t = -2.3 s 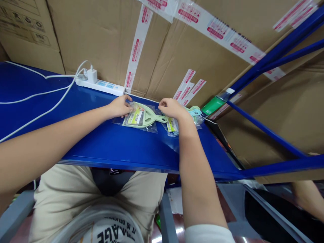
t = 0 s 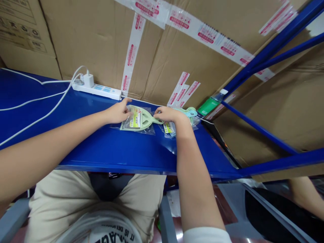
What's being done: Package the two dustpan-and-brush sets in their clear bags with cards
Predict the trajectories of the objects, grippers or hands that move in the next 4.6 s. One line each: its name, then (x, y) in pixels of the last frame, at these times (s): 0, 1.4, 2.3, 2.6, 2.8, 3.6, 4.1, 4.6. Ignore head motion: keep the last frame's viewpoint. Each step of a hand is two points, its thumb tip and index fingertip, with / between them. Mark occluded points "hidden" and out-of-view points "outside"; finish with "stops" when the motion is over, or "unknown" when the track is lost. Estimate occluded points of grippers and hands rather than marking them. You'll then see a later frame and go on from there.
green dustpan-and-brush set in clear bag: (141, 119) (140, 120) (155, 122) (166, 124) stops
left hand: (132, 115)/(132, 102) (131, 120)/(135, 109) (122, 114)/(125, 107) (123, 115)/(126, 109) (123, 115)/(126, 110) (123, 116)/(126, 111) (124, 115)/(127, 111) (126, 116)/(129, 109)
right hand: (155, 119)/(153, 120) (158, 123)/(151, 120) (174, 118)/(163, 117) (181, 115)/(173, 113) (183, 112)/(178, 107) (179, 98)/(181, 90) (214, 99)/(244, 83) (200, 104)/(219, 92)

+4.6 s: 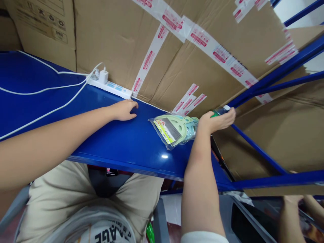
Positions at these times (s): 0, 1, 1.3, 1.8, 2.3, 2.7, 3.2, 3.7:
left hand: (135, 116)/(138, 109) (134, 118)/(137, 112) (134, 118)/(137, 112) (134, 118)/(137, 113) (134, 116)/(137, 111) (135, 114)/(138, 110) (126, 95)/(128, 89) (129, 84)/(120, 72)
right hand: (206, 115)/(225, 106) (159, 130)/(160, 128) (162, 130)/(161, 127) (164, 130)/(163, 129) (192, 117)/(192, 114) (188, 119)/(186, 115) (189, 117)/(188, 114) (185, 109)/(185, 105)

